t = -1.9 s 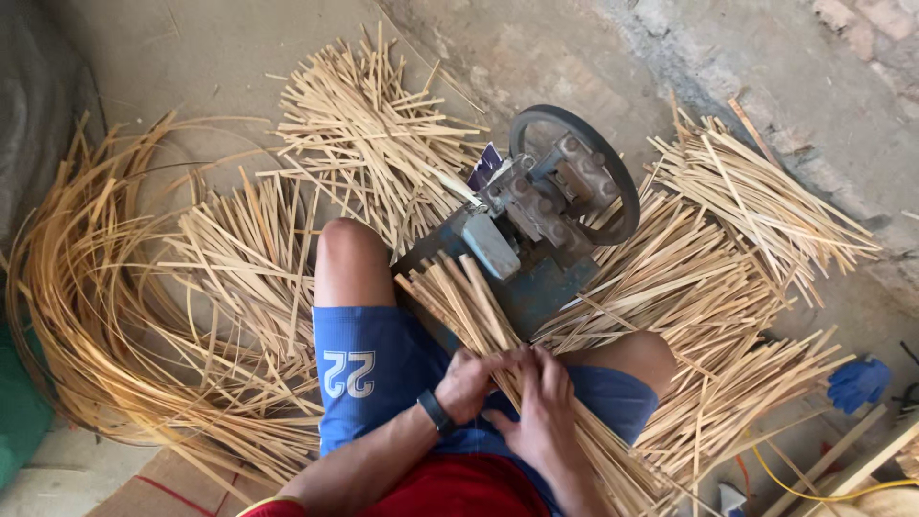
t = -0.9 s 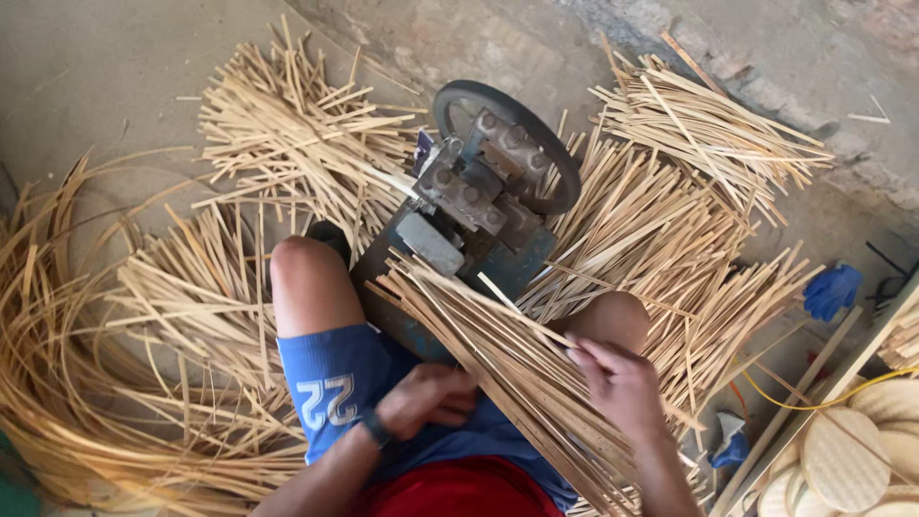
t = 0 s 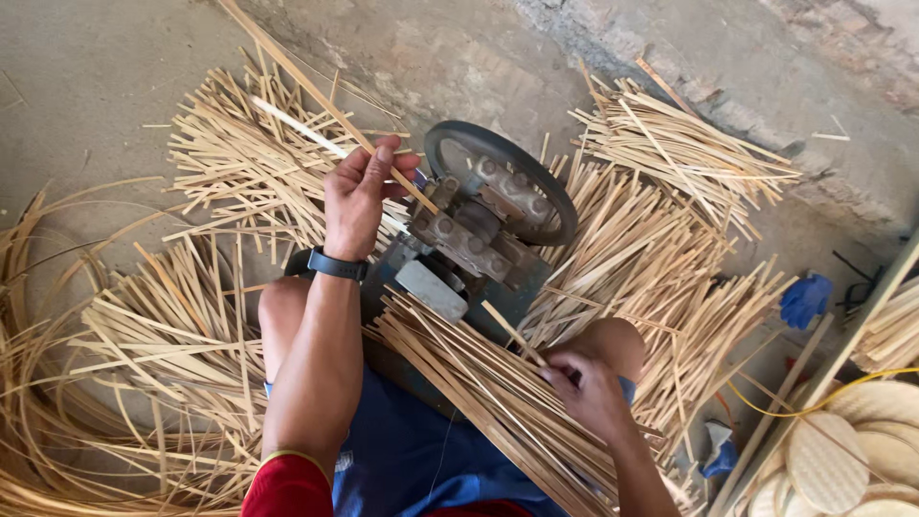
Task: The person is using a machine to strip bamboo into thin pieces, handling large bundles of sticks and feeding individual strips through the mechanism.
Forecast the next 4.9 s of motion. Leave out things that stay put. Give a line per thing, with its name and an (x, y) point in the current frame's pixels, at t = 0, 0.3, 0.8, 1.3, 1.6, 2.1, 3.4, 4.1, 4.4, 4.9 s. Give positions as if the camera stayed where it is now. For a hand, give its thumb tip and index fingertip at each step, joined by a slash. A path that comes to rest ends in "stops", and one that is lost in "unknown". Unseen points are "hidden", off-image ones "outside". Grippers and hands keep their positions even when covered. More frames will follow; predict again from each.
bunch of thin shaved bamboo strips: (323, 103) (284, 106) (345, 132) (318, 134) (300, 117) (342, 127) (333, 135) (256, 125) (284, 123) (353, 123)
single bamboo strip: (538, 359) (588, 358) (470, 245) (319, 125) hidden hidden hidden hidden hidden hidden
single bamboo strip: hidden hidden hidden (584, 370) (634, 366) (472, 237) hidden hidden hidden hidden
single bamboo strip: hidden hidden hidden hidden hidden hidden hidden (614, 387) (636, 369) (475, 241)
left hand: (384, 149)/(398, 141) (322, 124)/(342, 112) (396, 162)/(393, 156) (338, 132)/(364, 137) (313, 133)/(339, 131) (382, 153)/(390, 160) (385, 158)/(389, 158) (294, 128)/(328, 136) (314, 131)/(344, 139) (402, 156)/(407, 169)
right hand: (544, 369)/(544, 360) (581, 364)/(578, 352) (556, 313)/(566, 302) (566, 368)/(564, 362) (643, 378)/(646, 364) (573, 338)/(584, 318) (590, 339)/(601, 318) (610, 394)/(608, 378) (637, 381)/(636, 367) (583, 345)/(591, 326)

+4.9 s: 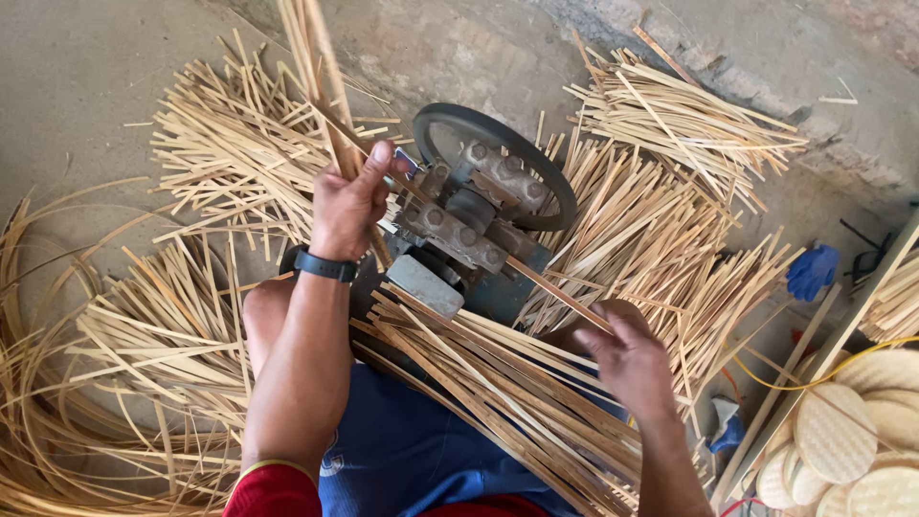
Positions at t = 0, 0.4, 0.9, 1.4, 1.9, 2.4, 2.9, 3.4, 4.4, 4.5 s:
bunch of thin shaved bamboo strips: (330, 115) (289, 112) (302, 121) (294, 107) (249, 108) (261, 113) (318, 113) (310, 105) (324, 109) (320, 109)
single bamboo strip: (467, 233) (282, 108) hidden hidden hidden hidden hidden hidden hidden hidden
single bamboo strip: hidden (600, 355) (517, 265) (287, 102) hidden hidden hidden hidden hidden hidden
single bamboo strip: hidden hidden hidden hidden (598, 365) (650, 346) (573, 299) (286, 98) hidden hidden
single bamboo strip: hidden hidden hidden hidden hidden hidden hidden hidden (427, 196) (306, 103)
left hand: (384, 147)/(391, 161) (332, 128)/(359, 143) (364, 144)/(370, 142) (344, 129)/(370, 144) (322, 128)/(336, 123) (319, 128)/(341, 125) (369, 147)/(370, 151) (348, 132)/(372, 144) (372, 138)/(387, 150) (361, 132)/(384, 148)
right hand: (583, 333)/(590, 313) (606, 362)/(602, 353) (586, 320)/(587, 305) (577, 362)/(574, 355) (595, 369)/(593, 358) (654, 349)/(654, 335) (600, 326)/(609, 312) (556, 365)/(556, 358) (563, 354)/(568, 339) (562, 363)/(563, 360)

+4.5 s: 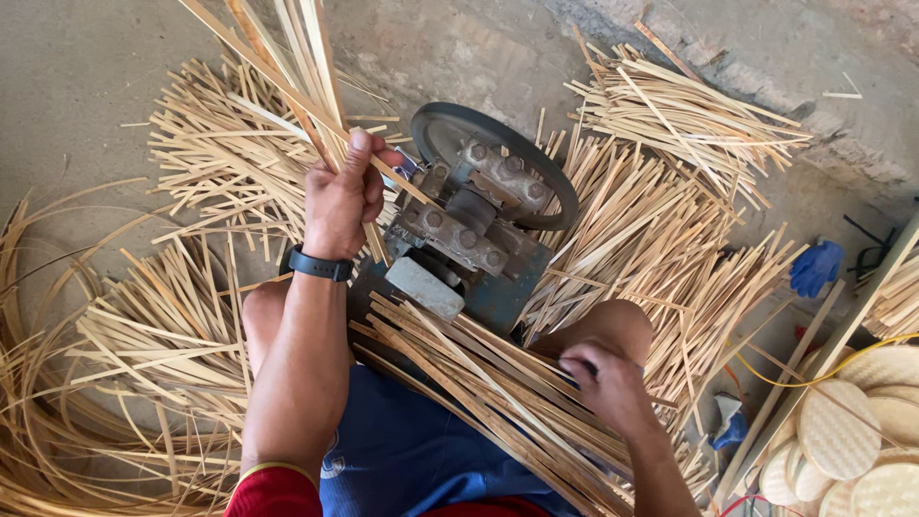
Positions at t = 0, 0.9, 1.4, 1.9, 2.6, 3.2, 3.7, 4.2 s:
bunch of thin shaved bamboo strips: (316, 109) (283, 109) (310, 110) (230, 114) (320, 118) (277, 114) (281, 109) (262, 105)
single bamboo strip: hidden (664, 356) (390, 171) hidden hidden hidden hidden hidden
single bamboo strip: hidden hidden hidden (654, 354) (427, 199) hidden hidden hidden
single bamboo strip: hidden hidden hidden hidden hidden (648, 349) (493, 251) (270, 113)
left hand: (358, 132)/(381, 148) (342, 134)/(351, 140) (364, 136)/(377, 144) (279, 123)/(311, 131) (376, 142)/(384, 148) (319, 125)/(336, 148) (340, 136)/(341, 150) (309, 122)/(330, 129)
right hand: (561, 364)/(562, 360) (673, 359)/(677, 360) (557, 368)/(566, 347) (657, 366)/(661, 353) (582, 350)/(592, 324) (668, 368)/(673, 357) (595, 329)/(607, 307) (574, 384)/(575, 370)

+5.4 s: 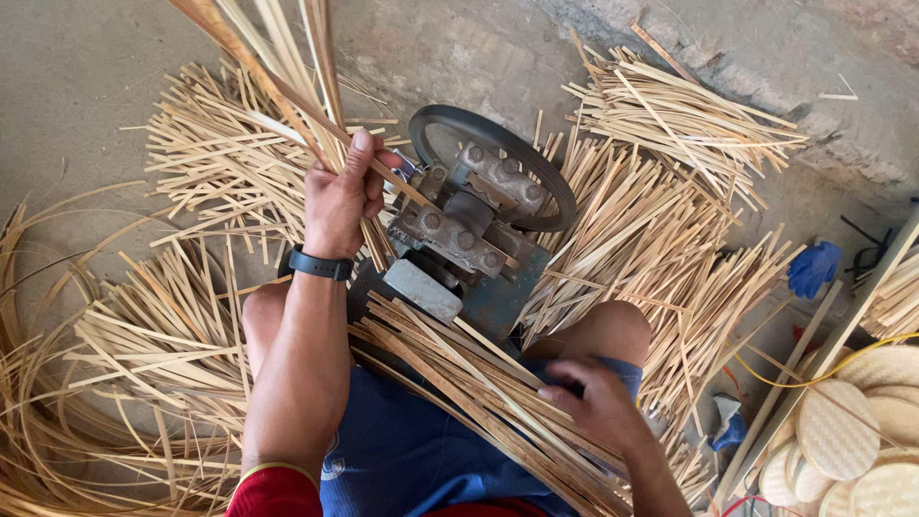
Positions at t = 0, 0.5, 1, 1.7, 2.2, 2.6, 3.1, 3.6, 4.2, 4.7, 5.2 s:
bunch of thin shaved bamboo strips: (313, 112) (223, 120) (294, 116) (230, 114) (247, 116) (294, 117) (256, 109) (302, 114) (310, 112) (300, 101) (191, 86)
single bamboo strip: hidden (607, 379) (526, 273) hidden hidden hidden hidden hidden hidden hidden hidden
single bamboo strip: hidden hidden hidden (593, 371) (650, 348) (483, 244) (265, 123) hidden hidden hidden hidden
single bamboo strip: hidden hidden hidden hidden hidden hidden (642, 358) (588, 306) (331, 117) hidden hidden
single bamboo strip: hidden hidden hidden hidden hidden hidden hidden hidden (565, 367) (634, 356) (455, 235)
left hand: (362, 133)/(381, 149) (269, 125)/(300, 142) (376, 158)/(368, 153) (287, 121)/(305, 135) (307, 127)/(317, 138) (372, 147)/(363, 144) (298, 117)/(316, 126) (377, 149)/(364, 141) (365, 132)/(372, 141) (360, 124)/(364, 135) (293, 129)/(288, 144)
right hand: (548, 387)/(553, 367) (629, 381)/(626, 381) (612, 320)/(618, 334) (604, 376)/(602, 368) (637, 344)/(643, 336) (585, 324)/(594, 304) (617, 355)/(618, 345) (578, 309)/(587, 295) (567, 377)/(566, 374) (656, 366)/(660, 366) (575, 313)/(583, 302)

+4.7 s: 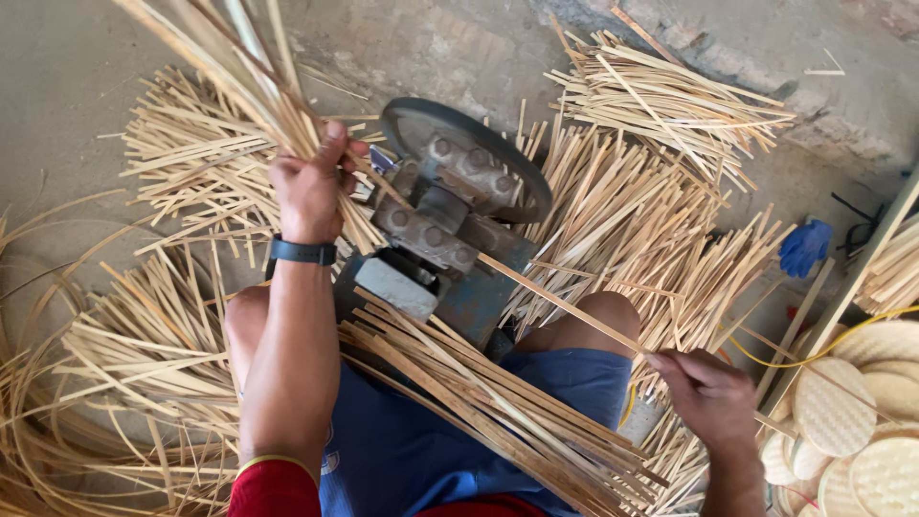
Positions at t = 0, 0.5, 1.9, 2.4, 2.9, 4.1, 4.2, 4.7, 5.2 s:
bunch of thin shaved bamboo strips: (276, 103) (163, 94) (277, 102) (181, 103) (277, 105) (270, 106) (280, 107) (232, 103) (278, 105)
single bamboo strip: (632, 345) (444, 231) hidden hidden hidden hidden hidden hidden hidden
single bamboo strip: hidden hidden hidden (628, 337) (416, 206) hidden hidden hidden hidden
single bamboo strip: hidden hidden hidden hidden hidden (532, 275) (489, 250) (225, 88) hidden
single bamboo strip: hidden hidden hidden hidden hidden (536, 342) (536, 342) (618, 340) (475, 241)
left hand: (339, 124)/(344, 134) (271, 132)/(268, 148) (342, 136)/(341, 138) (247, 116)/(268, 137) (347, 144)/(335, 135) (344, 147)/(329, 137) (352, 150)/(337, 138) (294, 122)/(301, 130) (347, 144)/(331, 134)
right hand: (653, 354)/(658, 354) (570, 305)/(577, 293) (542, 366)/(548, 356) (643, 353)/(641, 345) (568, 331)/(573, 315) (612, 319)/(619, 322) (594, 316)/(607, 318) (616, 351)/(613, 342) (586, 318)/(594, 300)

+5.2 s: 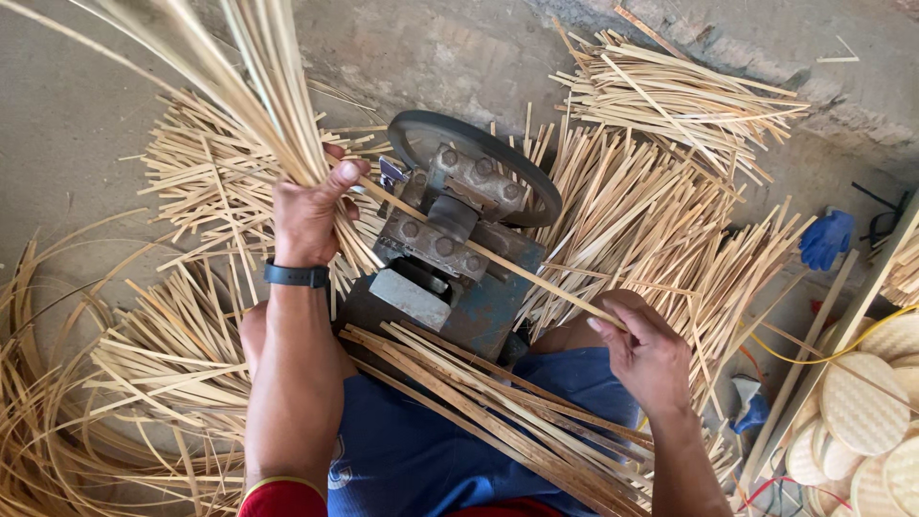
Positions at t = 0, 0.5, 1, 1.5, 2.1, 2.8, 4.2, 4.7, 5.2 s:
bunch of thin shaved bamboo strips: (287, 126) (262, 124) (276, 121) (276, 119) (245, 119) (290, 122) (284, 125) (185, 136) (282, 125)
single bamboo strip: (481, 251) (248, 120) hidden hidden hidden hidden hidden hidden hidden
single bamboo strip: hidden (582, 372) (584, 305) (275, 136) hidden hidden hidden hidden hidden
single bamboo strip: hidden hidden hidden (518, 389) (641, 350) (363, 181) hidden hidden hidden
single bamboo strip: hidden hidden hidden hidden hidden hidden (553, 356) (638, 351) (487, 252)
left hand: (354, 162)/(339, 152) (317, 144)/(323, 152) (349, 159)/(333, 151) (335, 151)/(338, 153) (309, 147)/(304, 143) (356, 157)/(351, 151) (344, 151)/(339, 147) (240, 141)/(260, 148) (355, 164)/(335, 149)
right hand: (596, 324)/(603, 306) (583, 378)/(576, 369) (592, 315)/(598, 310) (538, 403)/(533, 394) (673, 365)/(674, 355) (556, 388)/(559, 369) (568, 358)/(574, 339) (654, 361)/(652, 351) (599, 337)/(616, 311)

